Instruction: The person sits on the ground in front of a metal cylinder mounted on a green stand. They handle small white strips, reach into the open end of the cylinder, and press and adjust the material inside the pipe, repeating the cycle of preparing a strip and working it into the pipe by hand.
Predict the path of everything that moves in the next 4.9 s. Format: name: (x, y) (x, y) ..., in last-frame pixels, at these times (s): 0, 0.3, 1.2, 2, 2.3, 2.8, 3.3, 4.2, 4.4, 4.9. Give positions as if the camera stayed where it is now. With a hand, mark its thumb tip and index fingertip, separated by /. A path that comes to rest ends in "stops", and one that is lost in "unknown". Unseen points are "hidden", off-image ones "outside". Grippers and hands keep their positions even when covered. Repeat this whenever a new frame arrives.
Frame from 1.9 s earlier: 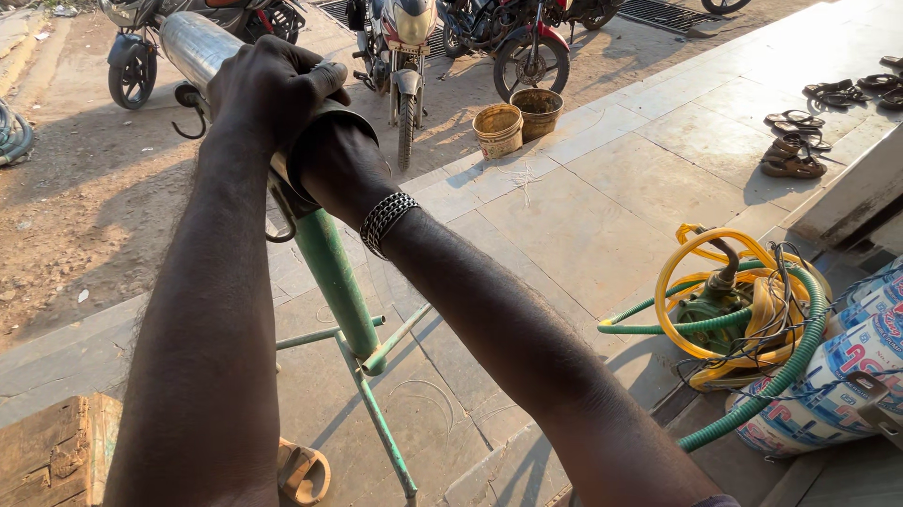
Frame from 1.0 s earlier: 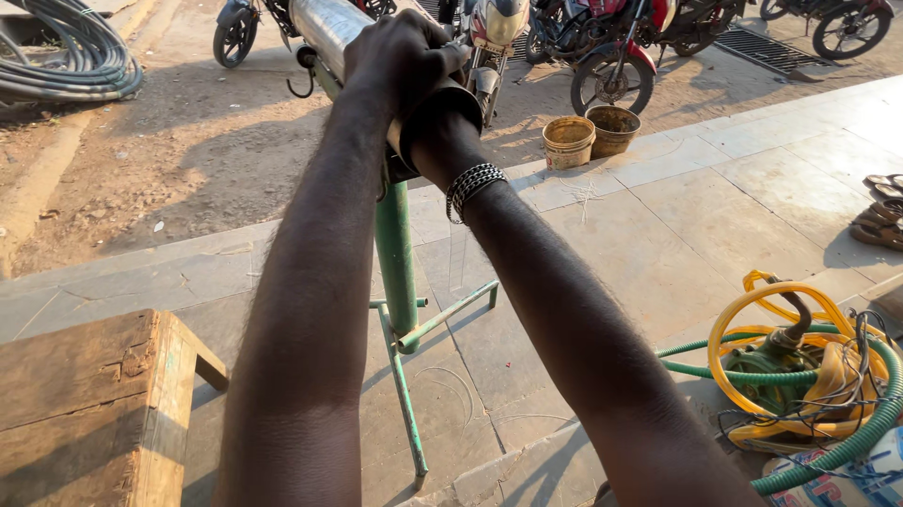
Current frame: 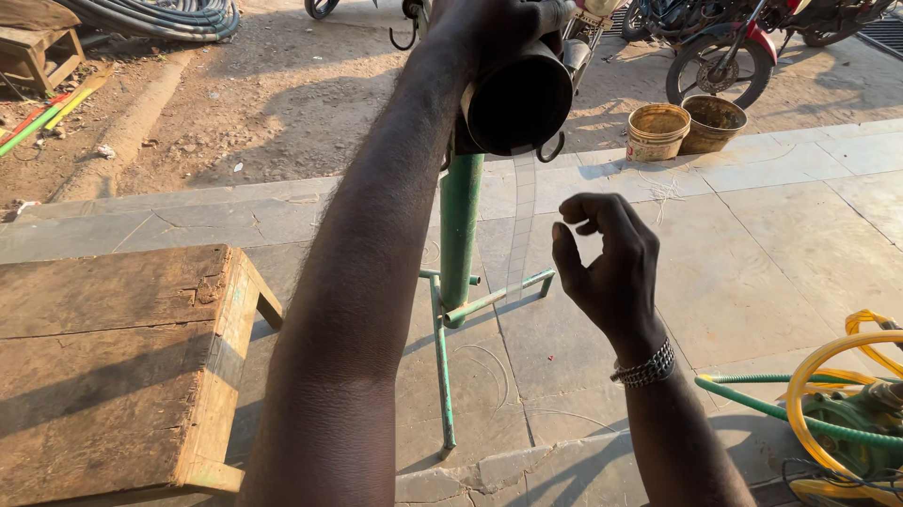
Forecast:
shiny metal cylinder: (501, 70) (458, 2) outside (472, 13) (478, 10) (484, 8) (482, 10) outside stops
translucent white strip: (523, 211) (558, 234) (545, 234) hidden hidden hidden hidden hidden hidden hidden
left hand: (560, 13)/(542, 26) (582, 8)/(565, 30) (575, 10)/(560, 25) (554, 20)/(537, 37) (547, 17)/(533, 35) (548, 20)/(536, 36) (552, 14)/(539, 37) (580, 14)/(568, 25) (585, 10)/(570, 17) (588, 12)/(571, 33)
right hand: (559, 222)/(569, 210) (513, 115)/(521, 103) (489, 91)/(505, 87) (465, 115)/(472, 112) (468, 113)/(471, 105) (461, 108)/(462, 106) (466, 114)/(472, 110) (518, 123)/(520, 116) (501, 97)/(511, 93) (513, 103)/(524, 104)

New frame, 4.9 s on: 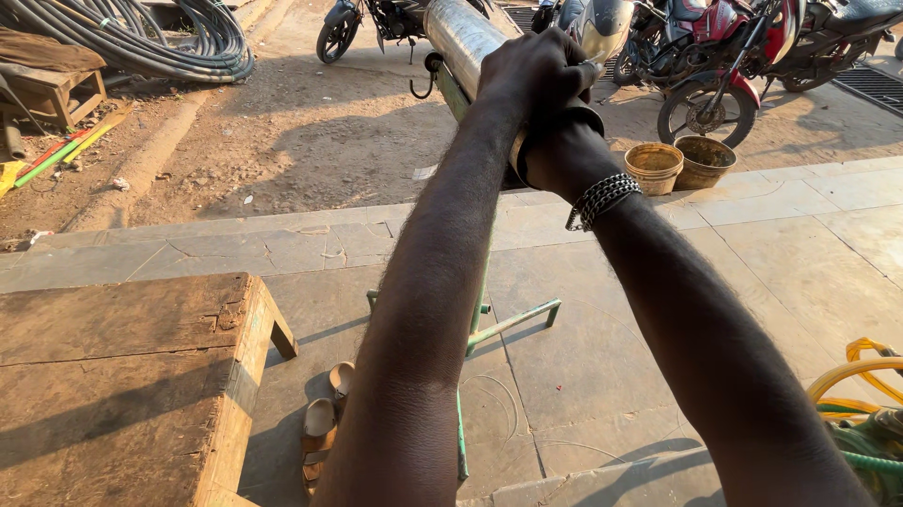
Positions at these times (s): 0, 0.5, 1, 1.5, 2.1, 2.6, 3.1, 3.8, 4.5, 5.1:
shiny metal cylinder: (480, 54) (533, 114) (537, 122) (534, 123) (523, 115) (526, 113) (533, 115) (529, 105) (507, 114) (528, 163)
bunch of translucent white strips: hidden hidden hidden hidden hidden hidden hidden hidden (410, 472) (447, 382)
left hand: (595, 71)/(580, 89) (591, 69)/(577, 77) (589, 79)/(572, 82) (579, 76)/(558, 76) (571, 75)/(548, 72) (585, 70)/(566, 66) (586, 74)/(565, 74) (581, 66)/(556, 72) (428, 374)/(422, 400) (452, 377)/(468, 373)
right hand: (527, 147)/(536, 147) (520, 268)/(536, 186) (507, 268)/(528, 169) (502, 272)/(524, 177) (500, 271)/(518, 178) (502, 276)/(520, 171) (497, 266)/(519, 166) (490, 259)/(520, 167) (523, 190)/(517, 115) (541, 194)/(600, 142)

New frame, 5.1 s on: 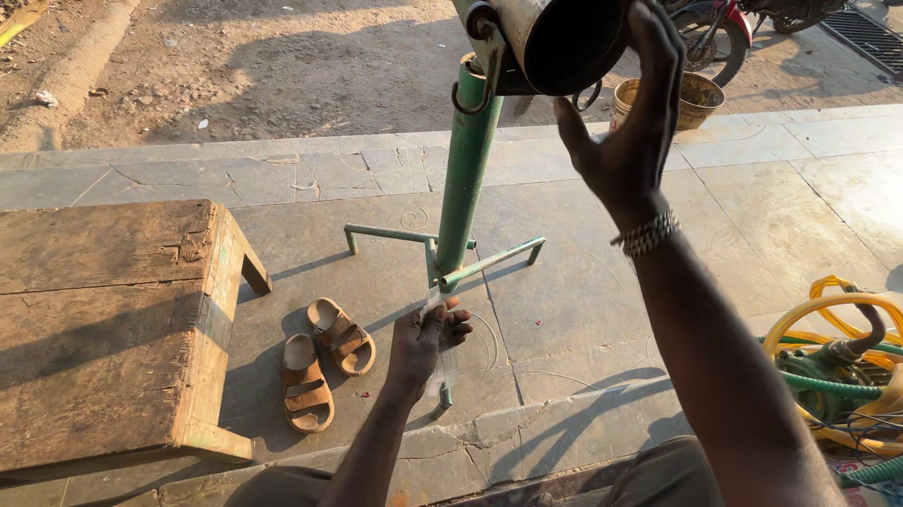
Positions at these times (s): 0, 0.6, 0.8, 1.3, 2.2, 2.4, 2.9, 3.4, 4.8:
shiny metal cylinder: (543, 21) (543, 21) (543, 21) (543, 21) (543, 21) (543, 21) (543, 21) outside outside
bunch of translucent white strips: (435, 313) (410, 399) (427, 337) (448, 356) (450, 369) (436, 355) (452, 248) (469, 138) (456, 59)
translucent white strip: hidden hidden hidden (519, 403) (493, 364) (498, 351) (534, 342) (581, 186) (546, 160)
left hand: (441, 308)/(456, 304) (475, 336)/(464, 350) (446, 321)/(450, 346) (475, 350)/(483, 332) (456, 360)/(474, 351) (445, 345)/(464, 328) unknown
right hand: (555, 104)/(635, 36) (491, 326)/(479, 321) (503, 317)/(491, 311) (492, 337)/(484, 336) (475, 368)/(476, 348) (480, 358)/(480, 341) (534, 265)/(540, 255) (557, 64)/(574, 63) (522, 43)/(530, 17)

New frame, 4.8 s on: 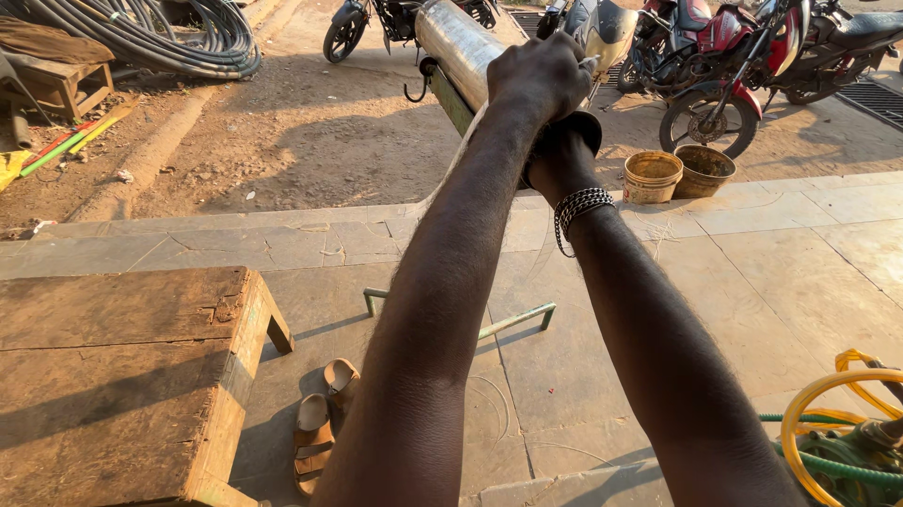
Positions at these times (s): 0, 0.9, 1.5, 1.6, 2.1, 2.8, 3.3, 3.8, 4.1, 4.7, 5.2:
shiny metal cylinder: (480, 63) (480, 59) (478, 57) (479, 56) (478, 57) (477, 60) (477, 60) (475, 64) (475, 64) (476, 67) (541, 122)
bunch of translucent white strips: (459, 158) (471, 130) (471, 128) (469, 128) hidden hidden hidden hidden hidden hidden hidden
translucent white strip: (543, 239) (539, 230) (559, 261) (543, 257) hidden hidden hidden hidden hidden hidden hidden
left hand: (587, 64)/(575, 59) (590, 60)/(580, 64) (590, 64)/(580, 70) (589, 64)/(578, 71) (589, 68)/(579, 69) (581, 74)/(568, 64) (580, 73)/(574, 68) (580, 73)/(573, 71) (581, 71)/(574, 74) (588, 68)/(577, 74) (586, 81)/(581, 96)
right hand: (517, 142)/(524, 121) (517, 152)/(530, 139) (521, 148)/(534, 148) (519, 154)/(533, 154) (520, 157)/(535, 159) (523, 161)/(532, 164) (523, 161)/(534, 164) (533, 172)/(540, 172) (520, 154)/(534, 158) (526, 153)/(536, 158) (533, 266)/(542, 185)

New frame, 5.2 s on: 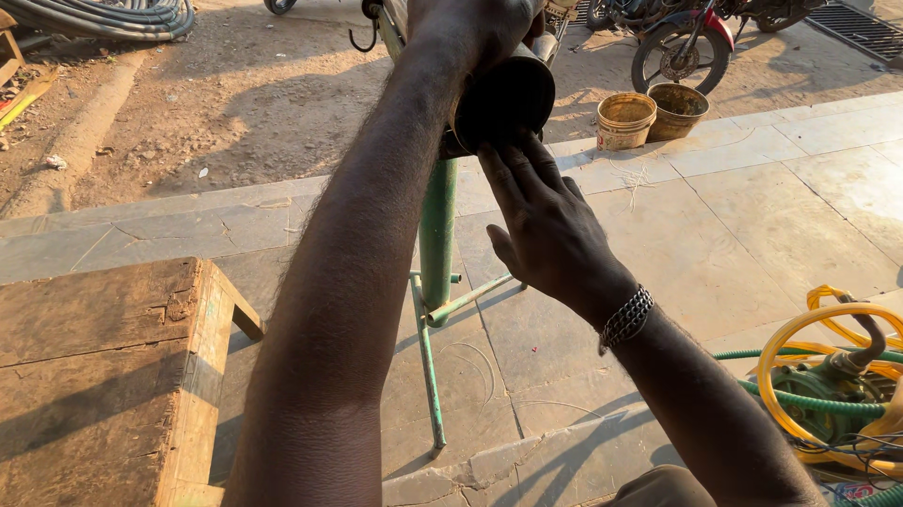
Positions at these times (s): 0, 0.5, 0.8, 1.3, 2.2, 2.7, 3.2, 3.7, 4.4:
shiny metal cylinder: (487, 63) (496, 73) (496, 74) (495, 70) (493, 72) (469, 117) (469, 117) hidden hidden
bunch of translucent white strips: hidden hidden hidden hidden hidden (442, 164) (429, 403) (396, 416) (404, 382)
left hand: (532, 10)/(529, 29) (526, 21)/(519, 42) (530, 25)/(518, 46) (523, 24)/(508, 50) (498, 34)/(475, 65) (414, 83)/(407, 124) (434, 376)/(450, 366) (484, 389)/(480, 399) (472, 407)/(482, 397)
right hand: (486, 230)/(487, 138) (478, 232)/(485, 131) (473, 226)/(487, 130) (480, 240)/(488, 129) (473, 220)/(485, 140) (457, 266)/(476, 148) (476, 405)/(474, 356) (502, 373)/(489, 375) (490, 397)/(483, 393)

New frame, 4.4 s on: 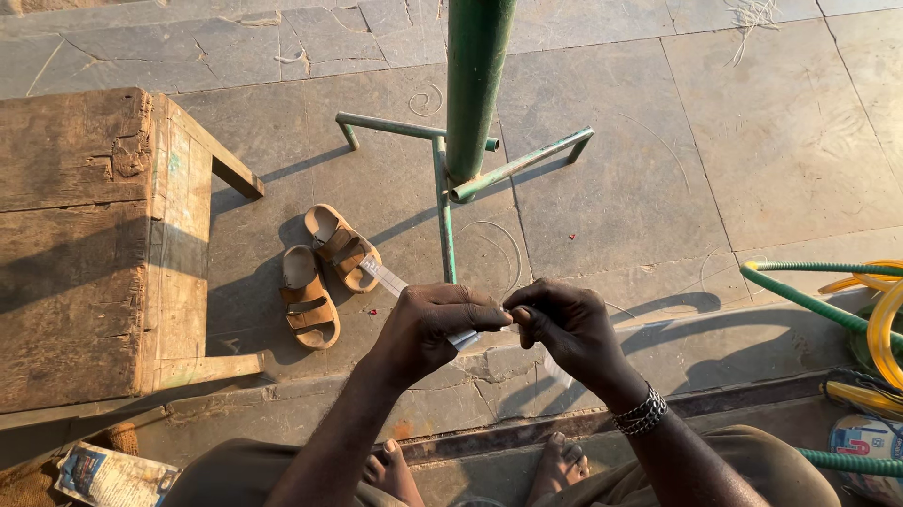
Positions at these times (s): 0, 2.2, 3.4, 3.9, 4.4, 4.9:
bunch of translucent white strips: (402, 289) outside outside outside outside outside
translucent white strip: (555, 366) (621, 68) (587, 36) outside (616, 5) (630, 50)
left hand: (490, 327)/(505, 319) outside unknown
right hand: (515, 317)/(506, 308) outside outside outside outside outside

